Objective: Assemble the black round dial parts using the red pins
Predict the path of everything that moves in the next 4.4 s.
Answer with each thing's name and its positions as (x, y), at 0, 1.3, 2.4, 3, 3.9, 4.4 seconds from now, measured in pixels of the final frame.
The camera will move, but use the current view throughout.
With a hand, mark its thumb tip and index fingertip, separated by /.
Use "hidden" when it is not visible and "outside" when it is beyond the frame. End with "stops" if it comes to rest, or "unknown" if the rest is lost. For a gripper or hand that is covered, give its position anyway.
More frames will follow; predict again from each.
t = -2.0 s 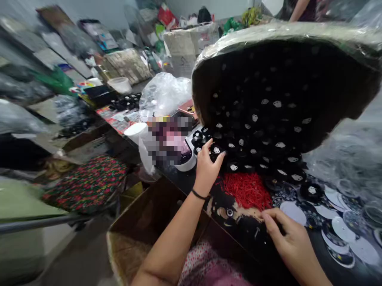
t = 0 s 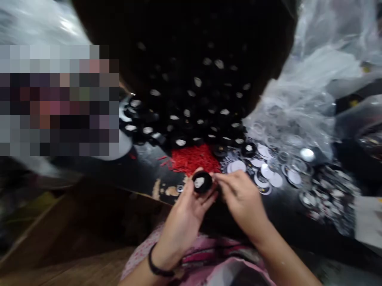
black round dial casing: (202, 183) (198, 204) (200, 178) (208, 188) (209, 189) (205, 193)
printed dial face disc: hidden (200, 206) (201, 177) (209, 189) (211, 190) hidden
small red pin: hidden hidden (207, 189) (212, 192) (213, 194) hidden
left hand: (193, 179)/(203, 172) (204, 205)/(201, 192) (200, 181)/(198, 169) (211, 192)/(211, 183) (210, 193)/(210, 182) (209, 198)/(211, 183)
right hand: (228, 183)/(218, 176) (212, 200)/(206, 191) (212, 188)/(213, 191) (216, 192)/(220, 200) (217, 195)/(219, 203) (213, 197)/(217, 212)

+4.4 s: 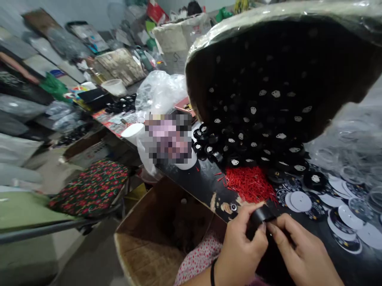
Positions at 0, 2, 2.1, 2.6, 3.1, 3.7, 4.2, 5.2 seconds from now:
black round dial casing: (261, 217) (279, 210) (271, 214) (269, 222) hidden hidden hidden hidden
black round dial casing: (315, 180) (315, 180) (315, 180) (315, 180) (325, 186) (261, 226) (254, 209) (271, 228)
printed dial face disc: hidden (279, 208) (271, 210) hidden hidden hidden hidden hidden
printed dial face disc: hidden hidden hidden hidden (305, 204) (300, 202) (271, 213) (271, 229)
clear round dial cover: hidden (279, 208) (271, 209) hidden hidden hidden hidden hidden
left hand: (266, 224)/(268, 207) (270, 203)/(281, 205) (273, 207)/(281, 205) (275, 231)/(275, 213) unknown
right hand: (273, 224)/(277, 243) (284, 226)/(275, 207) (287, 225)/(276, 209) (282, 201)/(278, 216) (304, 194)/(307, 172) (300, 204)/(306, 193) (277, 220)/(271, 204) (279, 229)/(274, 218)

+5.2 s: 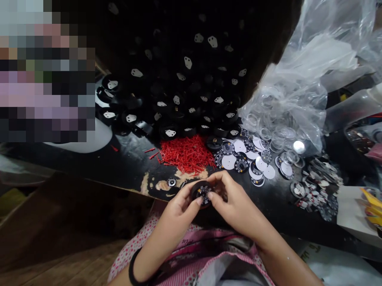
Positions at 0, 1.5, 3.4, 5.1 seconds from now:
black round dial casing: (202, 194) (193, 176) (208, 180) hidden
black round dial casing: (214, 144) (214, 144) (214, 144) (222, 143)
printed dial face disc: (204, 194) (195, 175) (206, 181) hidden
small red pin: hidden (196, 180) (205, 181) hidden
left hand: (205, 195)/(206, 182) (195, 179)/(194, 166) (198, 185)/(195, 172) unknown
right hand: (211, 192)/(208, 183) (200, 179)/(201, 184) (279, 146)/(279, 139) (213, 152)/(219, 143)

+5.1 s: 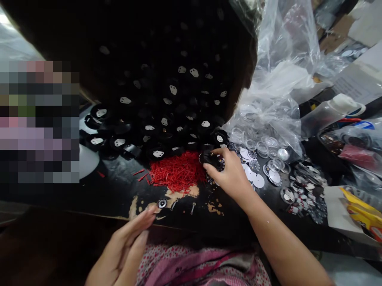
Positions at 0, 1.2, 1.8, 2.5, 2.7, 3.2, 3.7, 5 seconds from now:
black round dial casing: (211, 157) (184, 193) (194, 197) (158, 209) (157, 208) (169, 194) (184, 198) (195, 198)
printed dial face disc: hidden (213, 183) (196, 197) (160, 208) (159, 207) (171, 193) (185, 197) (197, 199)
small red pin: hidden hidden hidden hidden hidden (180, 202) (188, 201) (196, 199)
right hand: (202, 168)/(208, 158) (216, 185)/(210, 176) (199, 193)/(208, 193) (186, 190)/(188, 190) (187, 191)/(189, 194) (185, 202)/(186, 204) (192, 201)/(195, 208) (250, 147)/(251, 143)

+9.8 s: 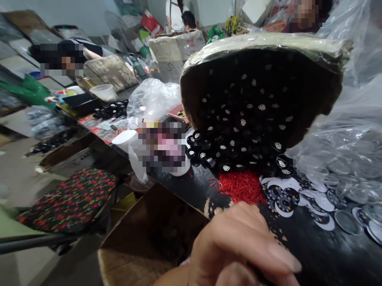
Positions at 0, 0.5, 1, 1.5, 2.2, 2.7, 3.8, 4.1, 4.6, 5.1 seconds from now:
black round dial casing: hidden hidden hidden (202, 166) (247, 217) (257, 211) (237, 216) (240, 209) (242, 204) (250, 208)
printed dial face disc: hidden hidden hidden hidden (290, 198) (259, 211) (238, 217) (241, 209) (243, 204) (251, 208)

